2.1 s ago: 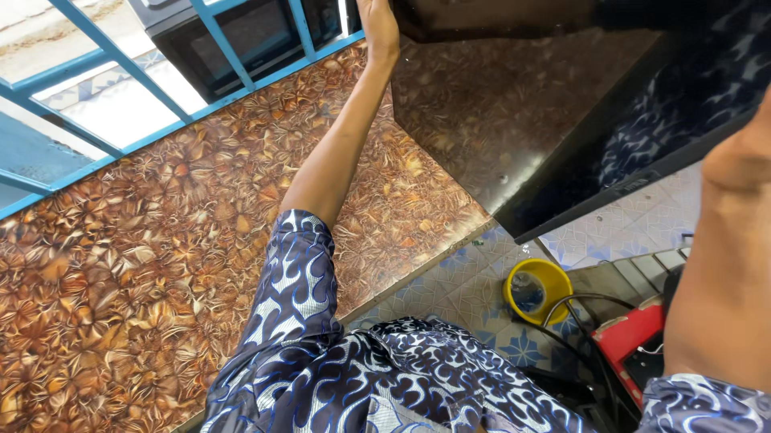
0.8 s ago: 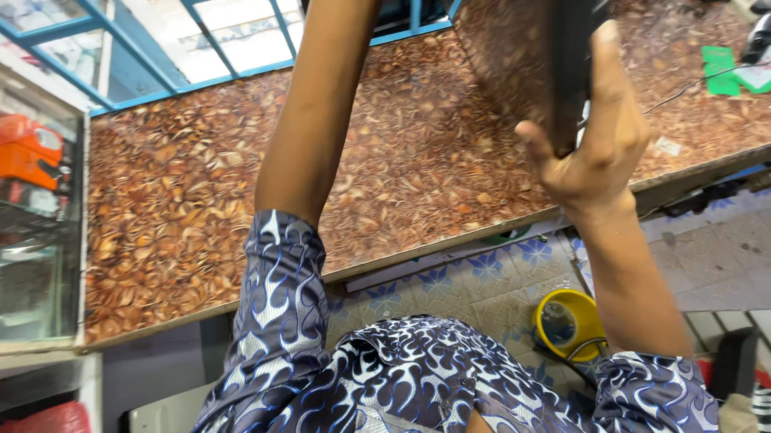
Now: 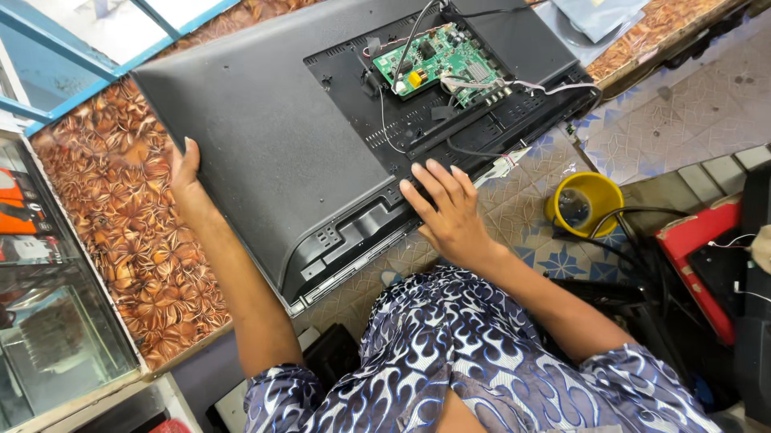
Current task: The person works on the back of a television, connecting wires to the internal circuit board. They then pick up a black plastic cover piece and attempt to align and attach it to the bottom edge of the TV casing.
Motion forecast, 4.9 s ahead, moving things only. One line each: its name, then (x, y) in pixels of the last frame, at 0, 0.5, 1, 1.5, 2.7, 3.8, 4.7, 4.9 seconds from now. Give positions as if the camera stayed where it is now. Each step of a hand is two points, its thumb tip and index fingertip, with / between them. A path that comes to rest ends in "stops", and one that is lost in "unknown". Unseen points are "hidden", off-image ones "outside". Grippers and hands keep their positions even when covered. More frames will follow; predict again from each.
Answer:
black flat-screen television: (367, 126) (379, 127) (391, 131) (392, 119) (405, 111) (409, 106) (398, 98) (414, 90)
left hand: (187, 138)/(174, 123) (221, 166)/(211, 153) (237, 181)/(243, 181) (240, 175)/(245, 181) (247, 189)/(257, 197) (304, 276)/(313, 286) (343, 220)/(346, 225) (402, 204)/(401, 207)
right hand: (412, 214)/(400, 183) (432, 223)/(432, 217) (427, 225)/(424, 218) (422, 220)/(418, 219) (430, 215)/(431, 218) (427, 216)/(423, 219) (420, 210)/(420, 217) (422, 212)/(420, 219)

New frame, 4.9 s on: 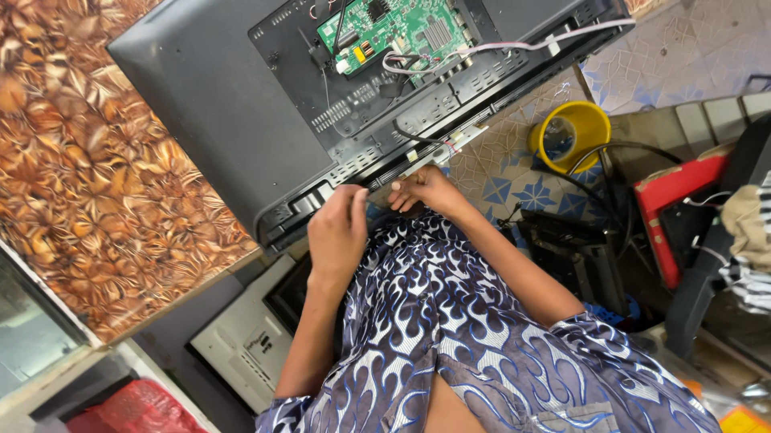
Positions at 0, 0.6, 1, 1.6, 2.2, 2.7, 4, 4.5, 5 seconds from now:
narrow circuit board strip: (455, 144) (444, 148) (441, 146) (433, 145) (433, 142) (434, 140) (426, 144) (423, 147) (430, 145)
thin grey wire: (328, 102) (328, 102) (328, 102) (328, 102) (328, 102) (328, 102) (328, 102) (323, 86) (323, 83)
left hand: (364, 193)/(364, 194) (408, 172)/(398, 167) (402, 165)/(398, 167) (397, 165)/(394, 165) (397, 166)/(395, 168) (400, 166)/(396, 169) (385, 131)/(384, 133) (381, 104)/(370, 120) (365, 103)/(370, 106)
right hand: (391, 186)/(389, 191) (482, 147)/(490, 133) (472, 131)/(471, 120) (464, 121)/(470, 107) (459, 118)/(469, 106) (460, 113)/(471, 104) (438, 123)/(440, 120) (447, 124)/(443, 119) (468, 131)/(462, 127)

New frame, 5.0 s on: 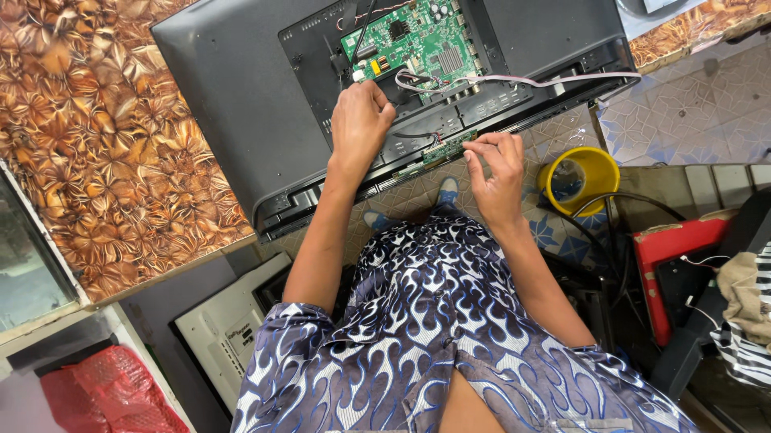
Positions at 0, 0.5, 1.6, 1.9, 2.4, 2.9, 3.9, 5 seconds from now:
narrow circuit board strip: (434, 159) (431, 159) (442, 145) stops
thin grey wire: (342, 87) (341, 90) (343, 86) (343, 82) (342, 61) (350, 72) (338, 85) (340, 95)
left hand: (378, 111)/(382, 114) (389, 111)/(384, 121) (359, 120)/(362, 111) (345, 99)/(350, 84) (361, 69)/(366, 65) (380, 82)/(383, 79) (389, 96)/(387, 100) (391, 97)/(388, 103)
right hand: (469, 149)/(464, 145) (463, 153)/(459, 149) (512, 94)/(504, 88) (498, 82)/(492, 78) (496, 45)/(491, 43) (425, 60)/(432, 53) (422, 70)/(429, 66) (431, 79)/(433, 69)

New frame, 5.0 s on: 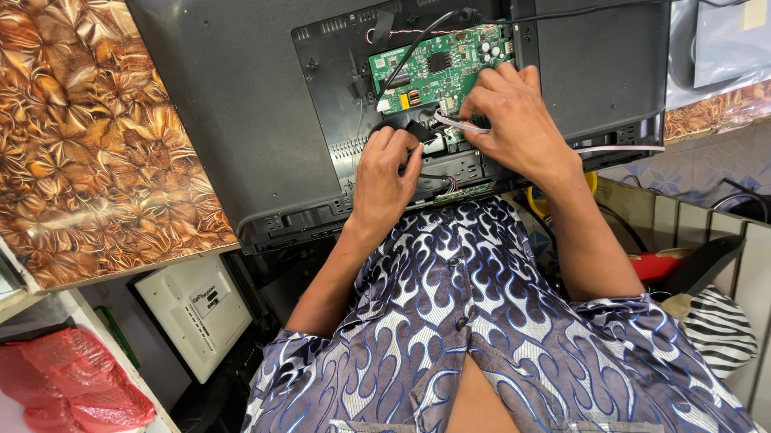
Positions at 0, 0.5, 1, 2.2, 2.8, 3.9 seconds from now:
thin grey wire: (360, 130) (358, 131) (359, 132) (353, 153) stops
left hand: (419, 146)/(415, 153) (418, 145)/(414, 150) (417, 147)/(414, 152) (431, 142)/(430, 143) stops

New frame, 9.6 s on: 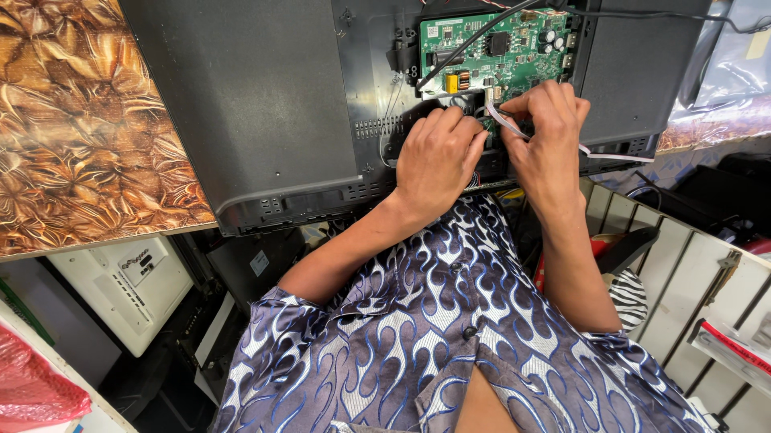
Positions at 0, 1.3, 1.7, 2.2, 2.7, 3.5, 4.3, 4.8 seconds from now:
pink-white ribbon cable: (576, 146) (593, 149) (575, 153) (575, 144) stops
left hand: (485, 134)/(472, 138) (467, 130)/(491, 126) (463, 144)/(480, 143) stops
right hand: (512, 124)/(507, 114) (491, 84)/(510, 120) (495, 102)/(504, 119) (481, 105)/(504, 124) (484, 104)/(505, 111) (486, 96)/(501, 112) stops

